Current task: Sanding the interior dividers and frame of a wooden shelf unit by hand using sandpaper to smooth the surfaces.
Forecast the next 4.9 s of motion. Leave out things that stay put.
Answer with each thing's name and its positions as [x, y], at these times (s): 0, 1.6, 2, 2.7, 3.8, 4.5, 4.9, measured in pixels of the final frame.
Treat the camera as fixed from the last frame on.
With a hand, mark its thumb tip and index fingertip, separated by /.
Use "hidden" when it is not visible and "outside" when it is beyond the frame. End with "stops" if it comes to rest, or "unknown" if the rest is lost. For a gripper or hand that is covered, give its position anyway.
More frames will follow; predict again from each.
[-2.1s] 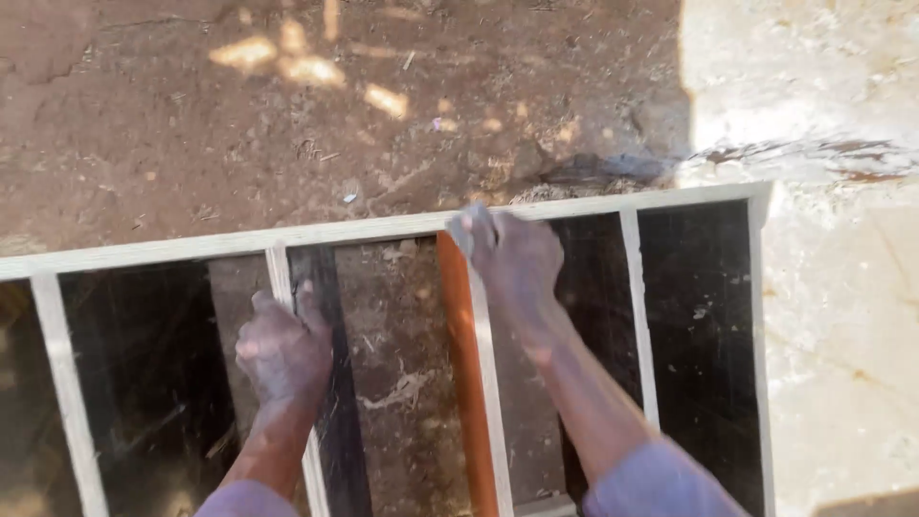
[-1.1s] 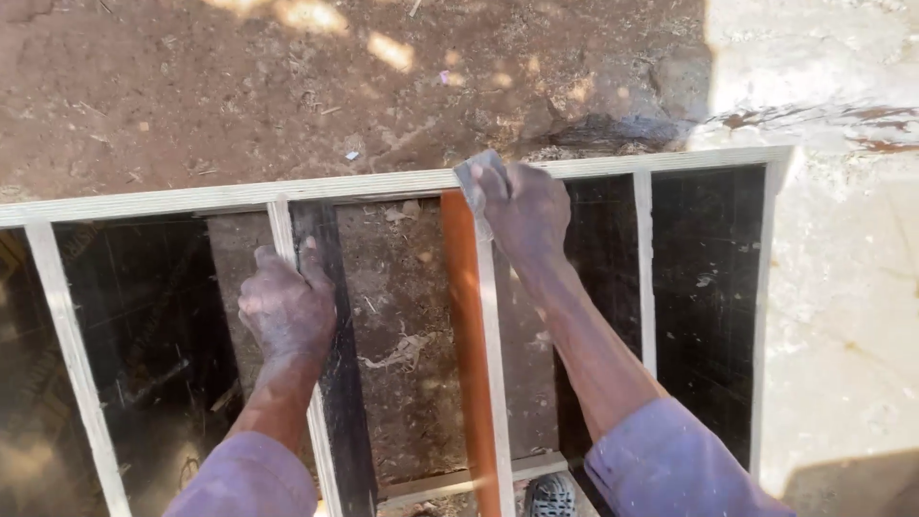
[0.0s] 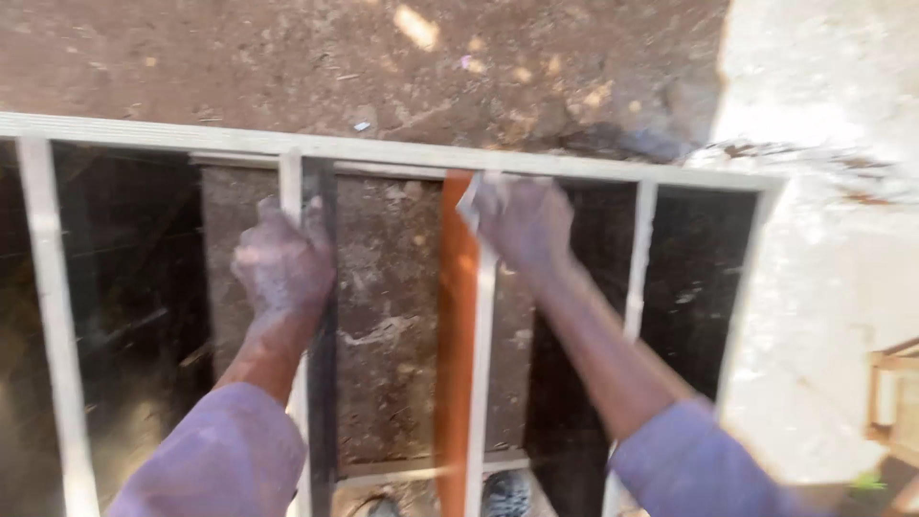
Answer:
folded grey sandpaper: [477, 201] [486, 264] outside [538, 470] [484, 437] outside outside
left hand: [313, 209]/[281, 224] [318, 189]/[293, 212] [332, 379]/[296, 394] [340, 457]/[323, 461] [328, 470]/[310, 479] [331, 461]/[301, 472] [327, 443]/[298, 470]
right hand: [473, 216]/[493, 240] [524, 249]/[499, 264] outside [544, 469]/[562, 472] [486, 455]/[530, 476] outside outside

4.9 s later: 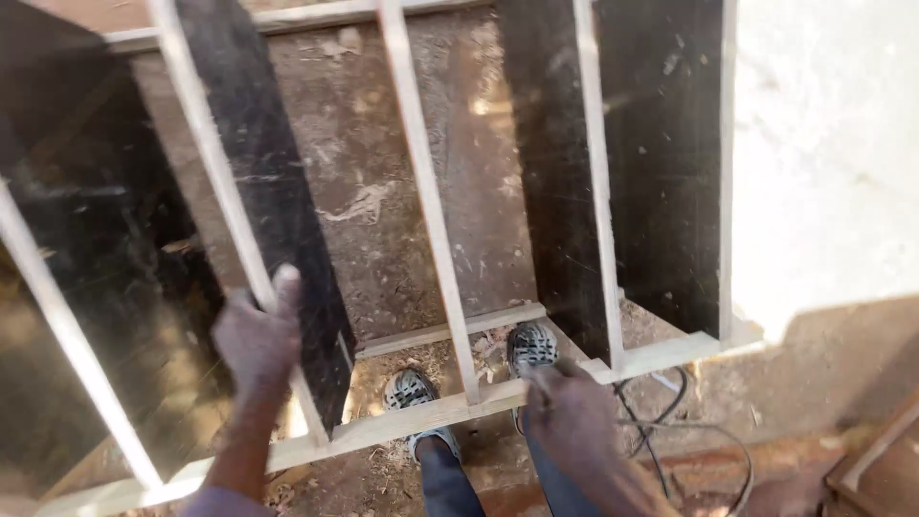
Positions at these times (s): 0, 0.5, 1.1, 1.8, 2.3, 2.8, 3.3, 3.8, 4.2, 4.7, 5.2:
folded grey sandpaper: [540, 381] [471, 387] [455, 266] [437, 185] [404, 24] [417, 61] [330, 339] [343, 409] [313, 405] [308, 386] [313, 396]
left hand: [291, 269]/[276, 306] [221, 110]/[220, 170] [221, 112]/[221, 175] [233, 113]/[227, 174] [228, 111]/[195, 146] [230, 120]/[222, 157] [227, 107]/[222, 156] [185, 149]/[190, 183] [40, 173]/[9, 216] outside/[21, 218] outside/[20, 185]
right hand: [529, 382]/[522, 374] [453, 425]/[480, 372] [425, 280]/[447, 250] [425, 227]/[424, 172] [404, 49]/[405, 11] [413, 103]/[411, 65] [337, 346]/[332, 323] [345, 431]/[356, 390] [296, 441]/[316, 400] [293, 409]/[301, 345] [289, 407]/[312, 355]

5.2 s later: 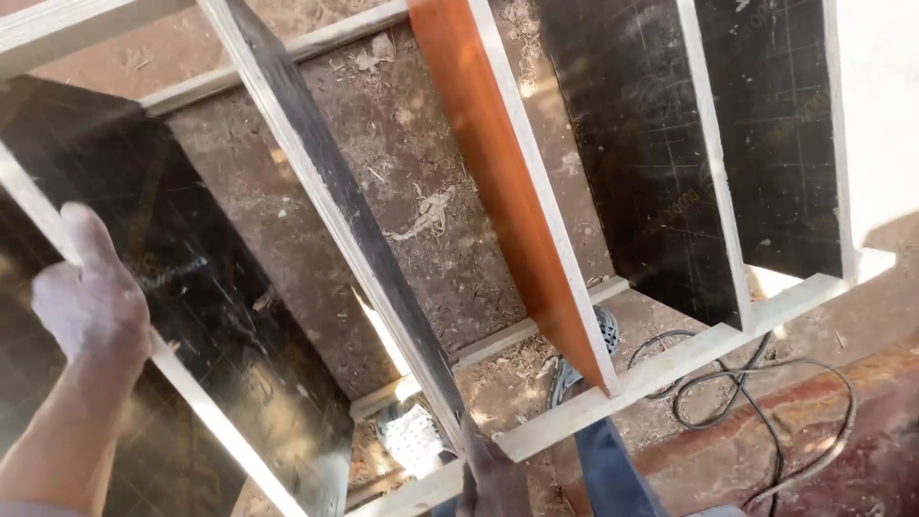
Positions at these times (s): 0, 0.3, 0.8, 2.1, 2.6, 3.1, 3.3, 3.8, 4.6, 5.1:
folded grey sandpaper: [468, 428] [310, 147] [263, 46] [310, 170] [296, 131] [361, 240] outside [310, 144] [459, 413] [404, 302]
left hand: [66, 209]/[118, 289] [82, 209]/[109, 292] [72, 207]/[127, 283] [68, 201]/[124, 270] [77, 202]/[125, 270] [57, 198]/[120, 270] [58, 196]/[111, 255] [63, 201]/[105, 276] [66, 192]/[122, 265] [73, 199]/[129, 286]
right hand: [448, 444]/[454, 387] [318, 210]/[319, 202] [285, 141]/[274, 77] [273, 184]/[295, 165] [316, 177]/[317, 171] [358, 260]/[349, 207] [235, 59]/[227, 26] [325, 220]/[318, 140] [450, 415]/[452, 393] [400, 334]/[402, 300]

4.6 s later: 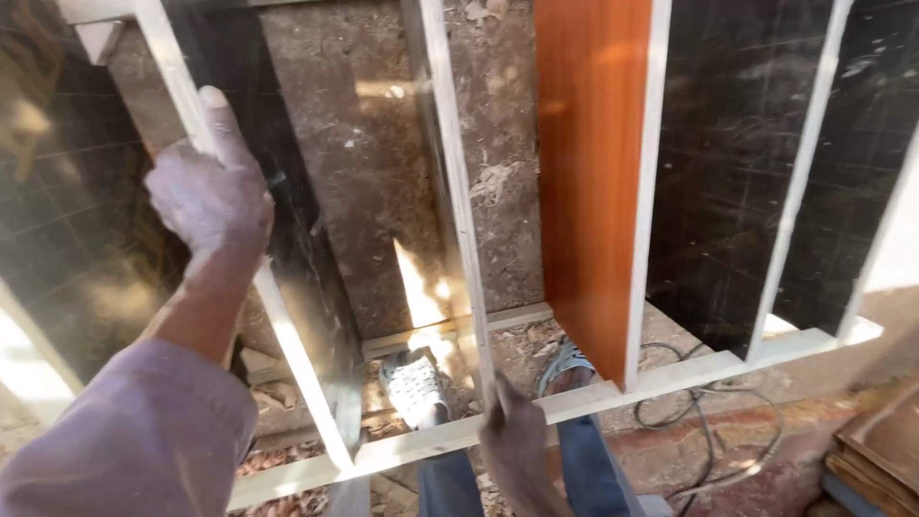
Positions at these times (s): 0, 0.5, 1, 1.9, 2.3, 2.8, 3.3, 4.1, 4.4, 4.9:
folded grey sandpaper: [501, 388] [487, 277] [511, 215] [458, 92] outside outside [453, 31] [486, 312] [478, 287] [485, 311]
left hand: [208, 81]/[225, 167] [210, 88]/[228, 189] [217, 89]/[225, 153] [234, 101]/[236, 163] [237, 99]/[241, 161] [224, 87]/[241, 172] [220, 77]/[234, 159] [226, 79]/[238, 159] [233, 91]/[225, 146] [227, 176]/[233, 226]
right hand: [495, 388]/[496, 368] [481, 307]/[481, 274] [500, 201]/[489, 226] [456, 69]/[506, 80] outside outside outside/[488, 48] [481, 291]/[503, 316] [526, 292]/[485, 285] [489, 320]/[519, 334]

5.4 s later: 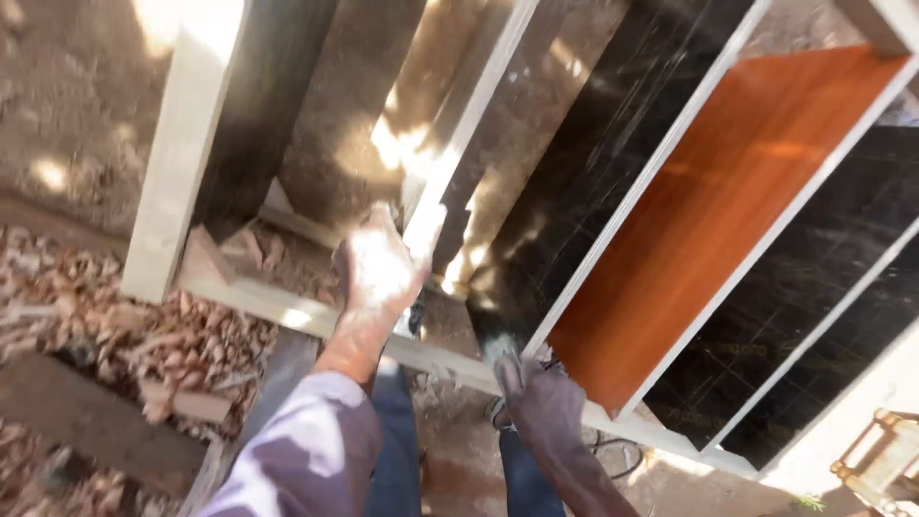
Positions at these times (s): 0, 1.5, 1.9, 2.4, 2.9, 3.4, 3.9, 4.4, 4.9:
folded grey sandpaper: [501, 355] [500, 400] [512, 452] [508, 425] [570, 424] [514, 368] [517, 376] [521, 384] [534, 340]
left hand: [439, 210]/[389, 226] [451, 301]/[436, 334] [491, 434]/[488, 425] [497, 400]/[491, 395] [584, 430]/[586, 412] [524, 399]/[523, 389] [466, 423]/[476, 407] [533, 421]/[536, 391] [538, 373]/[543, 355]
right hand: [502, 355]/[530, 380] [502, 386]/[495, 401] [509, 444]/[532, 452] [696, 292]/[700, 285] [664, 258]/[689, 282] [665, 252]/[683, 278] [678, 256]/[691, 276] [674, 253]/[699, 282] [674, 249]/[699, 278]

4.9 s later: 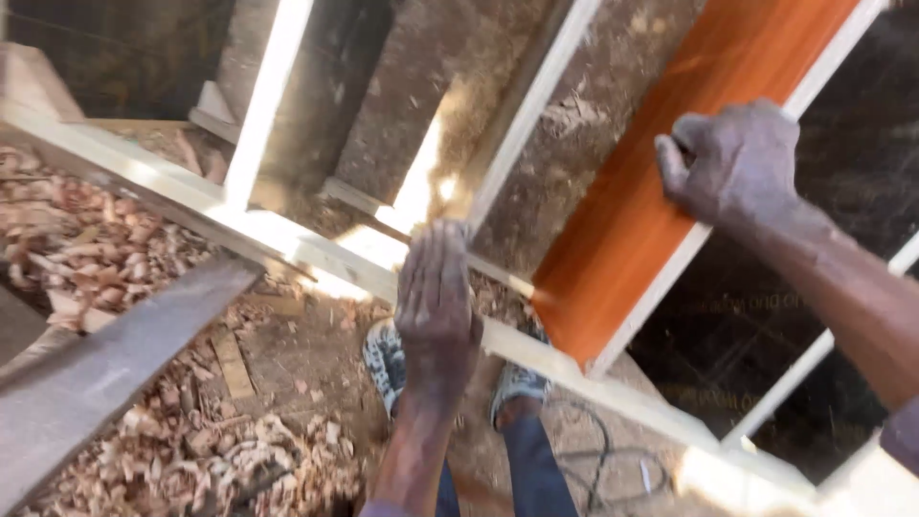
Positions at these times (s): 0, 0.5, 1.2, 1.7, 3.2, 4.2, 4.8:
folded grey sandpaper: [448, 234] [468, 253] [498, 177] [464, 239] [453, 229] outside outside
left hand: [457, 286]/[456, 251] [459, 290]/[467, 242] [496, 206]/[487, 159] [458, 304]/[458, 232] [477, 244]/[442, 224] outside outside
right hand: [665, 147]/[702, 186] [669, 157]/[703, 177] [676, 159]/[702, 189] [666, 157]/[695, 180] [666, 152]/[689, 172] [674, 160]/[693, 175] [761, 16]/[783, 39]

